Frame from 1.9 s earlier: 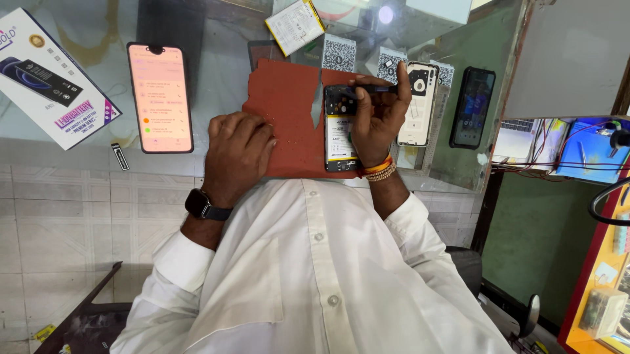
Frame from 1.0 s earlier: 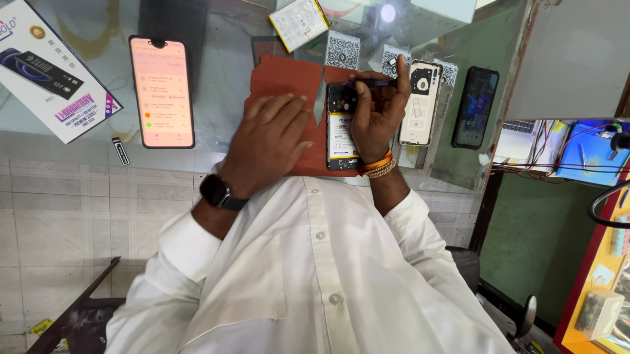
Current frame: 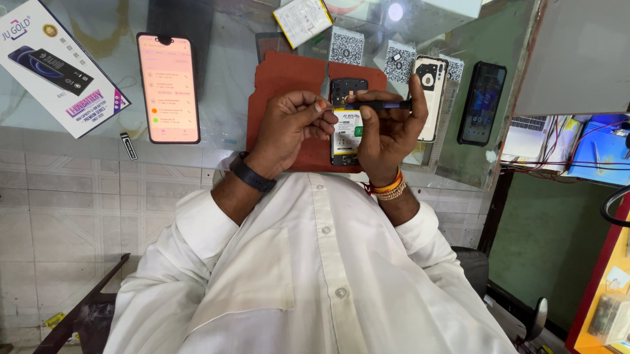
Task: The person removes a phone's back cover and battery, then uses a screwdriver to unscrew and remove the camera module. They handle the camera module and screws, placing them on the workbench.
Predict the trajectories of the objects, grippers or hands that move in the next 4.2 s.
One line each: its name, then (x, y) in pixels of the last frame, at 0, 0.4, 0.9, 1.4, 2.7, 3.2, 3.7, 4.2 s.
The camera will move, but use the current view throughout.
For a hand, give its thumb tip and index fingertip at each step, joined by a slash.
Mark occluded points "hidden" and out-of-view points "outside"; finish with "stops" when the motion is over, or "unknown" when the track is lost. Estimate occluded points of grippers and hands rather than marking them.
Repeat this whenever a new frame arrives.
dark blue precision screwdriver: (381, 104) (380, 111) (395, 118) (402, 121) (395, 111) (394, 111) (379, 110) (377, 97)
left hand: (321, 102)/(327, 107) (323, 106)/(328, 109) (335, 112)/(342, 115) (342, 117)/(350, 118) (343, 156)/(336, 144) (344, 157)/(339, 142) (338, 151)/(333, 147) (334, 152)/(331, 149)
right hand: (365, 106)/(413, 77) (364, 112)/(414, 85) (380, 117)/(432, 94) (387, 121)/(441, 99) (381, 111)/(422, 91) (380, 111)/(419, 91) (370, 109)/(393, 85) (369, 101)/(386, 74)

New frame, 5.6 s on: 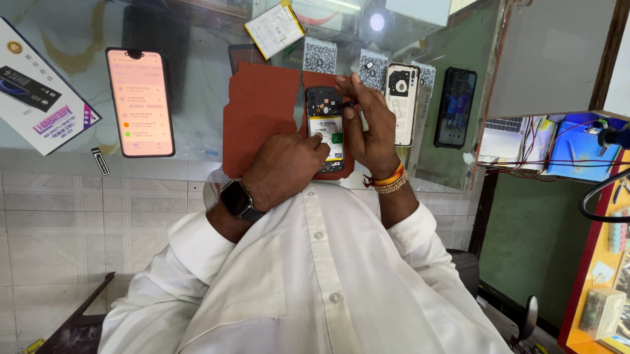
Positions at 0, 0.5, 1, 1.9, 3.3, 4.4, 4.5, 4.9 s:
dark blue precision screwdriver: (350, 102) (350, 105) (348, 106) (339, 109) (339, 111) (280, 111) (286, 112) (387, 108)
left hand: (314, 160)/(311, 156) (314, 161)/(312, 157) (312, 161)/(311, 157) (295, 159)/(289, 125) (227, 153)/(224, 130) (251, 141)/(247, 116) (252, 141)/(247, 116) (255, 143)/(249, 121)
right hand: (346, 108)/(350, 79) (343, 107)/(354, 75) (338, 112)/(350, 81) (332, 113)/(341, 82) (332, 115)/(351, 87) (274, 119)/(288, 79) (280, 118)/(297, 79) (370, 106)/(422, 93)

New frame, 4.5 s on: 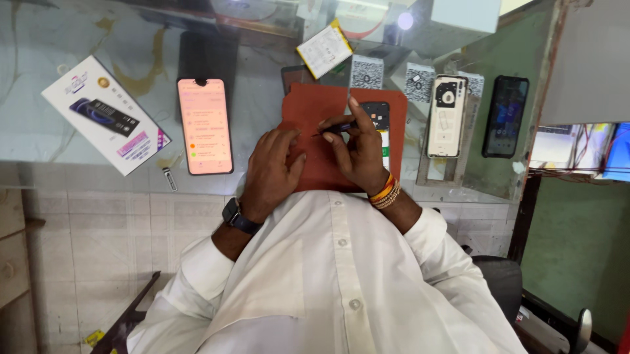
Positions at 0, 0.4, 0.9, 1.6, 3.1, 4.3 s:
dark blue precision screwdriver: (338, 128) (438, 121) (430, 119) (428, 119) (416, 104) hidden
left hand: (302, 156)/(297, 132) (304, 158)/(299, 137) (306, 159)/(299, 138) (306, 159)/(299, 138) (304, 154)/(292, 153) (303, 159)/(307, 150)
right hand: (330, 133)/(351, 97) (419, 119)/(477, 105) (415, 118)/(468, 102) (413, 119)/(464, 102) (403, 103)/(426, 76) (402, 106)/(425, 79)

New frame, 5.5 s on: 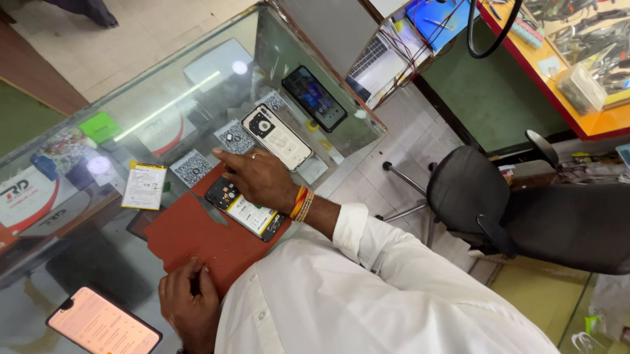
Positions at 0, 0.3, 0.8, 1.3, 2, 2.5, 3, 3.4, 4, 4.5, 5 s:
dark blue precision screwdriver: (229, 169) (231, 177) (221, 227) (217, 233) (258, 159) (258, 156) (256, 155) (246, 164) (228, 177) (228, 172) (228, 167)
right hand: (226, 177)/(219, 148) (227, 191)/(223, 154) (223, 237)/(201, 208) (220, 241)/(197, 211) (249, 168)/(261, 128) (250, 164)/(263, 125) (249, 163)/(260, 126) (242, 170)/(241, 140) (222, 186)/(209, 159) (225, 178)/(208, 154) (226, 175)/(209, 150)

